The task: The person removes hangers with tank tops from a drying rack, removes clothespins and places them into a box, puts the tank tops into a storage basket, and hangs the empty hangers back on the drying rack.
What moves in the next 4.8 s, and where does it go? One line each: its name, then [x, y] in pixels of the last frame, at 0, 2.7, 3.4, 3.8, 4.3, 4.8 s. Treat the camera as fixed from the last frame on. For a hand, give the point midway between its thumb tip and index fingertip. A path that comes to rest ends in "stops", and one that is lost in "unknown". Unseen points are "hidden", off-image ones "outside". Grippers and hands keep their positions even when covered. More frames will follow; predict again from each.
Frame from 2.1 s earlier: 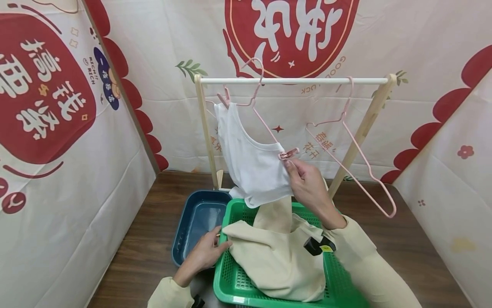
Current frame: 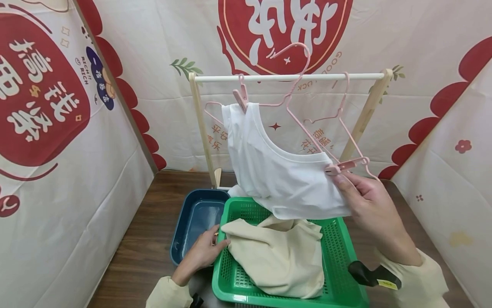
white tank top: [281, 177] [310, 193] [300, 201] [298, 205] [299, 207] [296, 210]
pink wire hanger: [286, 105] [347, 92] [319, 121] [318, 124] [322, 128] [321, 136]
pink clothespin: [241, 98] [271, 66] [267, 108] [267, 112] [275, 114] [279, 124]
pink clothespin: [344, 166] [432, 187] [379, 187] [376, 191] [377, 192] [371, 195]
left hand: [236, 232] [231, 223] [234, 220] [246, 220] [244, 222] [240, 210]
right hand: [338, 177] [419, 206] [381, 203] [377, 207] [377, 206] [371, 211]

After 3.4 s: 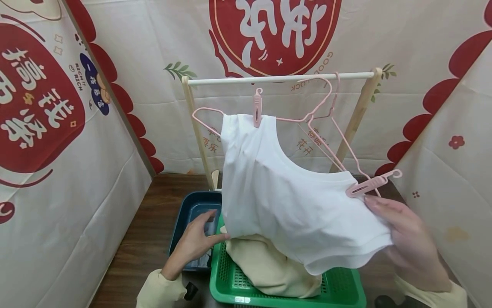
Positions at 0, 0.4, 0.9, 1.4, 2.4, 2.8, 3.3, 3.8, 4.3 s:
white tank top: [292, 201] [292, 205] [292, 207] [290, 209] [296, 212] [296, 212] [287, 219] [280, 234] [283, 242]
pink wire hanger: [309, 121] [308, 124] [313, 128] [313, 135] [318, 144] [319, 143] [310, 148] [300, 157] [295, 161]
pink clothespin: [258, 110] [257, 113] [266, 115] [271, 125] [280, 133] [280, 132] [269, 139] [258, 151] [255, 156]
pink clothespin: [369, 186] [366, 189] [367, 190] [363, 193] [363, 198] [366, 198] [364, 202] [357, 209] [350, 210]
left hand: [230, 222] [241, 221] [239, 223] [235, 211] [242, 182] [239, 183] [229, 193] [221, 207] [234, 203]
right hand: [370, 201] [367, 205] [368, 204] [362, 209] [362, 210] [364, 212] [361, 217] [358, 224] [351, 226]

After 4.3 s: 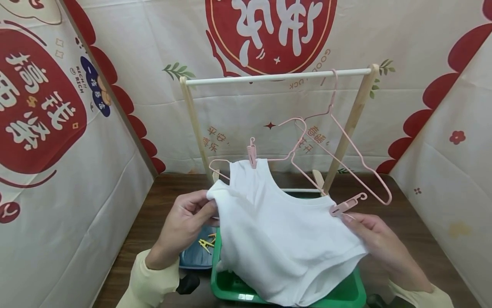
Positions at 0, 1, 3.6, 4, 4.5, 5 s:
pink wire hanger: [291, 158] [292, 165] [291, 181] stops
pink clothespin: [252, 154] [255, 161] [255, 176] [254, 177] stops
pink clothespin: [346, 206] [341, 208] [338, 221] stops
left hand: [231, 200] [242, 212] [232, 200] [238, 188] [243, 181] [248, 176]
right hand: [348, 222] [344, 222] [341, 234] stops

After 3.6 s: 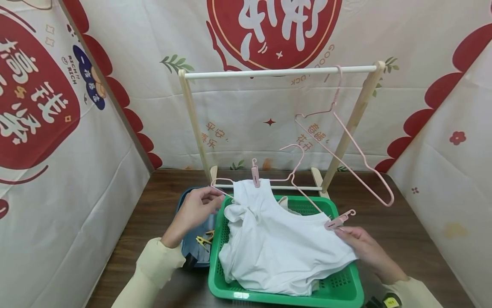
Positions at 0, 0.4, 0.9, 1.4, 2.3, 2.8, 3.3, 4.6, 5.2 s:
pink wire hanger: [292, 180] [291, 180] [290, 181] [289, 182] [286, 183] stops
pink clothespin: [255, 175] [254, 175] [253, 176] [251, 178] [249, 180] [248, 180] [247, 179] [244, 184] [242, 185]
left hand: [232, 198] [238, 186] [243, 179] [248, 174] [255, 175] [257, 178] [258, 181] [256, 190] [252, 187]

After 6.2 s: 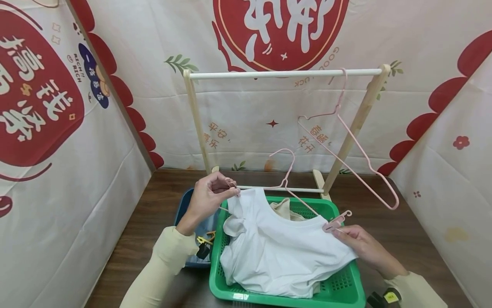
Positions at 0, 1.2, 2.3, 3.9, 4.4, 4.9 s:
pink clothespin: [231, 186] [215, 187] [203, 199] [195, 223] [196, 226] [203, 231]
left hand: [242, 189] [226, 188] [214, 198] [204, 219] stops

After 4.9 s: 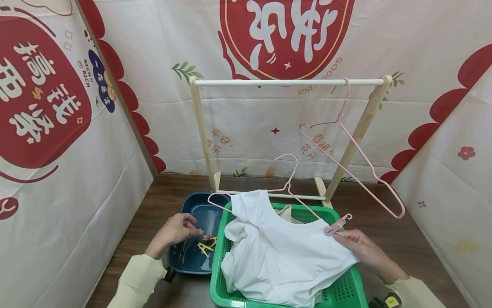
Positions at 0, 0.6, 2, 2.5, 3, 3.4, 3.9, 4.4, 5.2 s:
pink wire hanger: hidden [287, 189] [286, 188] [283, 192] [281, 194] [278, 198] [275, 201] [272, 200] [270, 200]
pink clothespin: hidden [337, 226] [339, 221] [340, 220] [338, 219] [337, 220] [334, 219] [330, 215] [325, 211]
left hand: [206, 228] [212, 224] [222, 213] [231, 215] [237, 216] [240, 224] [238, 230] stops

